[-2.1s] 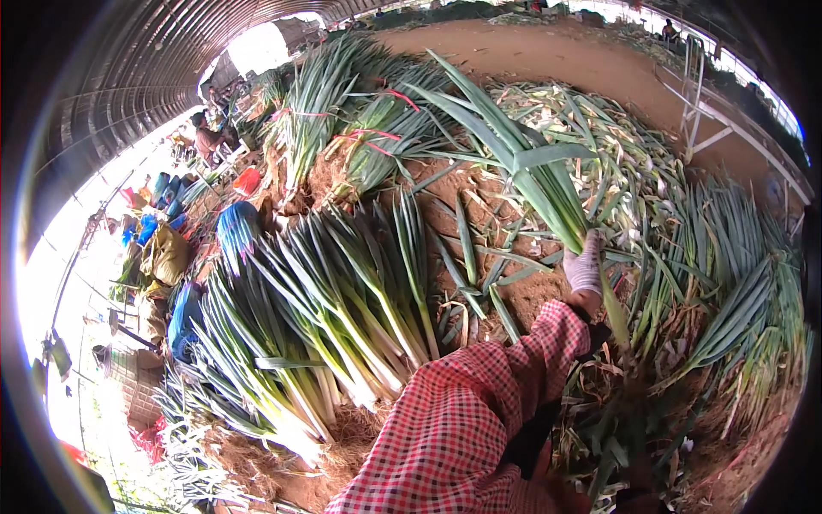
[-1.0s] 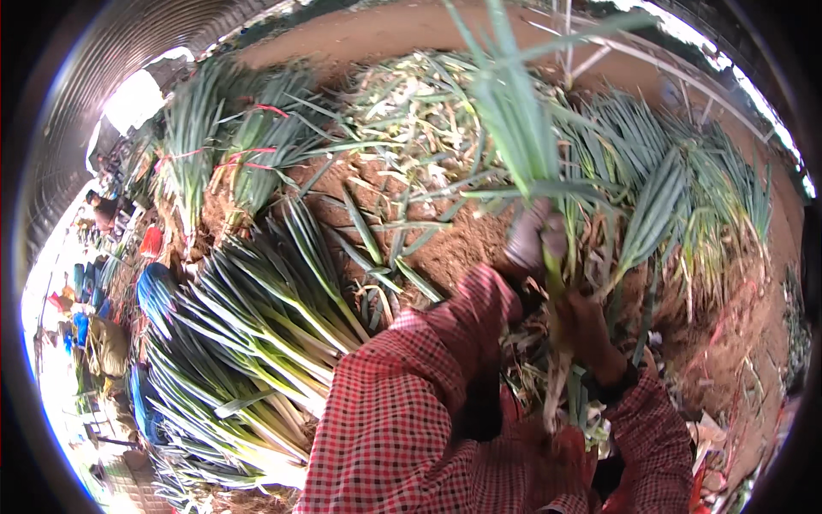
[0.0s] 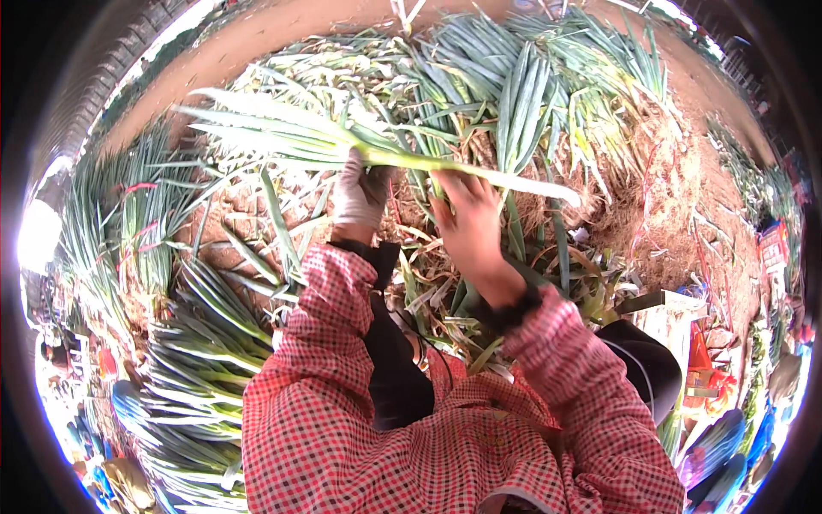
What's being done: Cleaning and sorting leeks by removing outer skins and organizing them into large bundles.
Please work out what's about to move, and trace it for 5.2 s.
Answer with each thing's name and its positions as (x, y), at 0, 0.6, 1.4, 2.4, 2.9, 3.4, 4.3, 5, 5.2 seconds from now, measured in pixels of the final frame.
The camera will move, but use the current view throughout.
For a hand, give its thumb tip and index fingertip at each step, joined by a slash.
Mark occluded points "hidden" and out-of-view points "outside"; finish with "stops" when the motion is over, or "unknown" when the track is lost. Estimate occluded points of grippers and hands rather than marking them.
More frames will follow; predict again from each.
leek with long white stalk: (379, 154) (396, 186) (340, 168) (403, 156) (399, 161) (329, 170) (334, 188) (330, 204) (329, 206)
left hand: (347, 151)/(359, 139) (372, 149)/(406, 152) (330, 162)/(341, 144) (384, 144)/(379, 130) (386, 142)/(378, 133) (287, 151)/(302, 148) (290, 183)/(298, 181) (291, 183)/(298, 186) (298, 179)/(306, 183)
right hand: (437, 202)/(435, 173) (405, 206)/(418, 155) (449, 232)/(461, 182) (433, 233)/(436, 231) (424, 185)/(429, 177) (513, 258)/(526, 230) (505, 279)/(552, 222) (485, 253)/(491, 213) (496, 298)/(460, 282)

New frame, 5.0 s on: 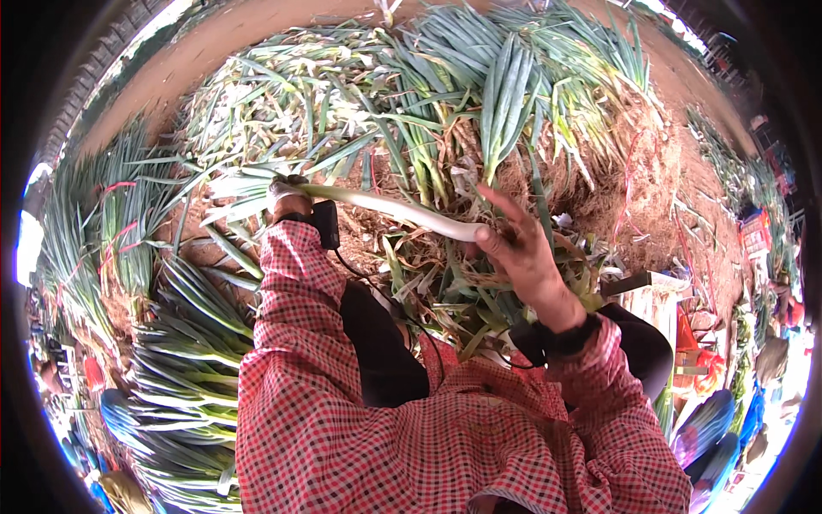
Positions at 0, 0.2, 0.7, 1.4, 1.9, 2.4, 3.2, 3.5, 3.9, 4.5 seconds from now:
leek with long white stalk: (315, 191) (314, 192) (301, 186) (458, 144) hidden (655, 414) (598, 391) (599, 396) (588, 392) hidden
left hand: (272, 173)/(280, 176) (280, 168)/(288, 172) (297, 157)/(307, 157) (430, 145)/(447, 143) (437, 169)/(438, 172) (551, 248)/(551, 244) (597, 296)/(586, 311) (591, 294)/(582, 312) (590, 292)/(581, 310) (605, 311)/(597, 320)
right hand: (477, 233)/(480, 195) (491, 278)/(452, 264) (601, 401)/(561, 365) (487, 125)/(458, 120) unknown

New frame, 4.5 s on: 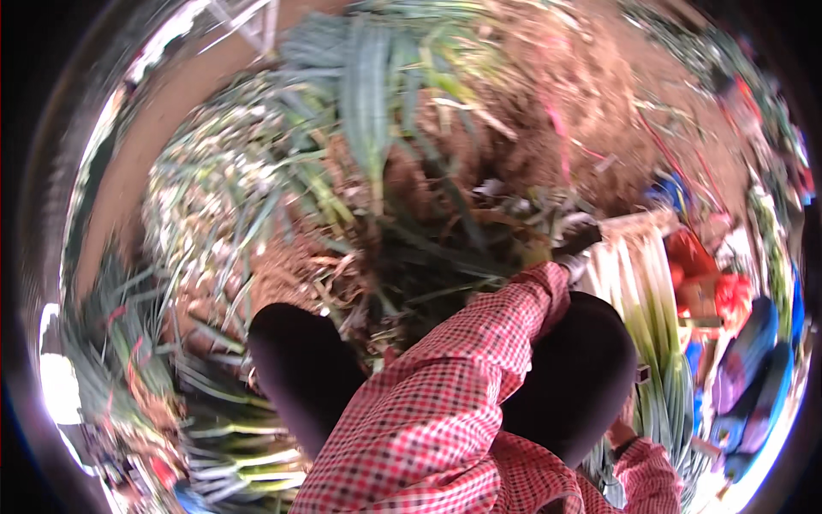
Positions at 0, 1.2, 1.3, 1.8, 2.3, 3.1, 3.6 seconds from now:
thick leek with broad blue-green leaves: (372, 167) (416, 200) (399, 204) (308, 252) (210, 248) (253, 249) (226, 271)
left hand: (582, 262)/(578, 273) (441, 258)/(440, 253) (430, 291)/(436, 281) (258, 238)/(269, 222) (183, 262)/(183, 250) (209, 251)/(217, 232) (163, 292)/(178, 251)
right hand: (594, 400)/(602, 379) (423, 200)/(422, 210) (401, 191)/(396, 206) (316, 261)/(318, 252) (448, 252)/(448, 225) (258, 250)/(274, 260) (279, 254)/(270, 259)

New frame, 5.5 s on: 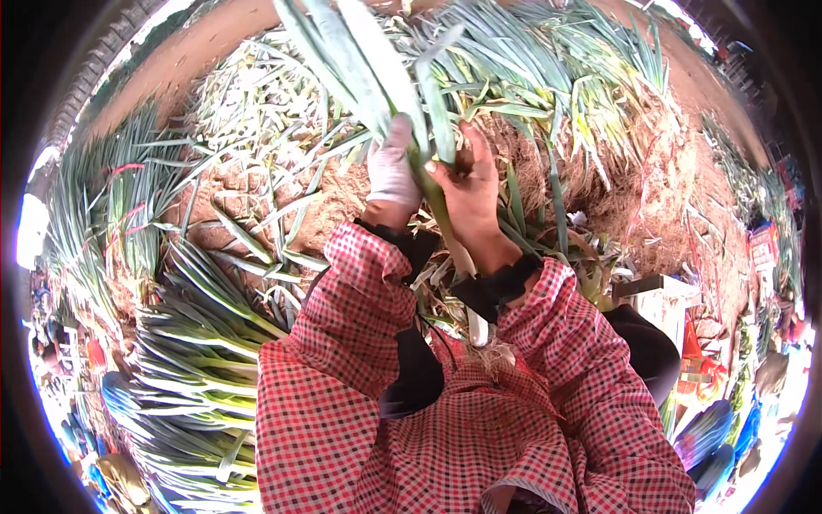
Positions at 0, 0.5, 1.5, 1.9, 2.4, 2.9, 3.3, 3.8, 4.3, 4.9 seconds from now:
thick leek with broad blue-green leaves: (416, 154) (342, 141) (414, 128) (413, 128) (407, 126) (370, 136) (301, 142) (348, 140) (404, 143) (334, 128)
left hand: (394, 117)/(405, 116) (316, 118)/(342, 111) (395, 128)/(377, 94) (407, 138)/(388, 95) (395, 132)/(375, 100) (362, 116)/(373, 95) (282, 118)/(288, 109) (324, 117)/(339, 113) (315, 139)/(401, 101) (280, 119)/(321, 93)
right hand: (430, 170)/(458, 129) (515, 232)/(525, 209) (447, 159)/(454, 149) (450, 167)/(451, 157) (444, 175)/(441, 168) (445, 243)/(455, 233) (529, 276)/(531, 277) (440, 228)/(430, 185) (428, 212)/(438, 215) (456, 223)/(453, 198)

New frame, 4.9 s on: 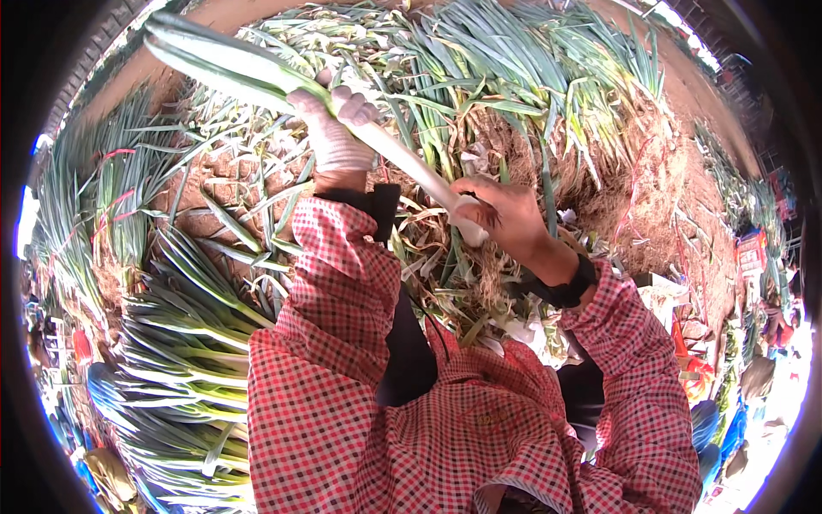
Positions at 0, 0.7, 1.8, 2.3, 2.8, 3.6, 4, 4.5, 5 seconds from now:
thick leek with broad blue-green leaves: (337, 112) (293, 128) (499, 119) hidden (657, 409) (653, 388) stops
left hand: (282, 100)/(325, 77) (230, 123)/(265, 100) (458, 130)/(471, 119) (420, 108)/(430, 112) (597, 258)/(598, 252) (616, 316)/(616, 319) (612, 302)/(607, 310) (639, 312)/(632, 316) (471, 101)/(475, 108)
right hand: (455, 212)/(453, 187) (494, 239)/(497, 198) (548, 102)/(528, 104) unknown

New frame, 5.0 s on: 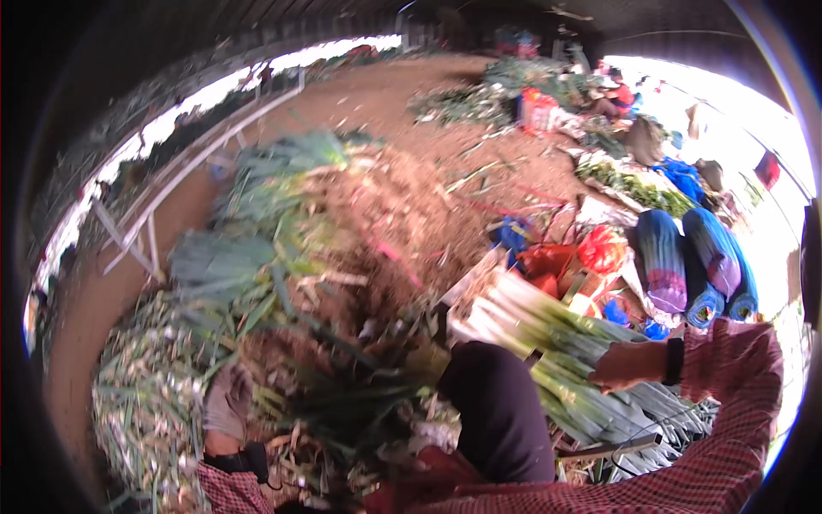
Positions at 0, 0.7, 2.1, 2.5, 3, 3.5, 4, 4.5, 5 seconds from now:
leek with yellowish outer sheath: hidden hidden (238, 418) (236, 414) (208, 444) (193, 444) (225, 425) (220, 425) (204, 436)
left hand: (224, 366)/(232, 364) (255, 439)/(260, 433) (182, 432)/(197, 394) (206, 410)/(221, 395) (168, 436)/(179, 433) (164, 446)/(175, 441) (188, 451)/(201, 400) (182, 427)/(189, 393) (162, 442)/(168, 416)
right hand: (583, 403)/(561, 388) (336, 350)/(332, 341) (327, 449)/(310, 405) (274, 424)/(285, 416) (331, 401)/(338, 421) (447, 413)/(450, 404) (267, 437)/(267, 417) (277, 435)/(285, 434) (318, 381)/(334, 402)

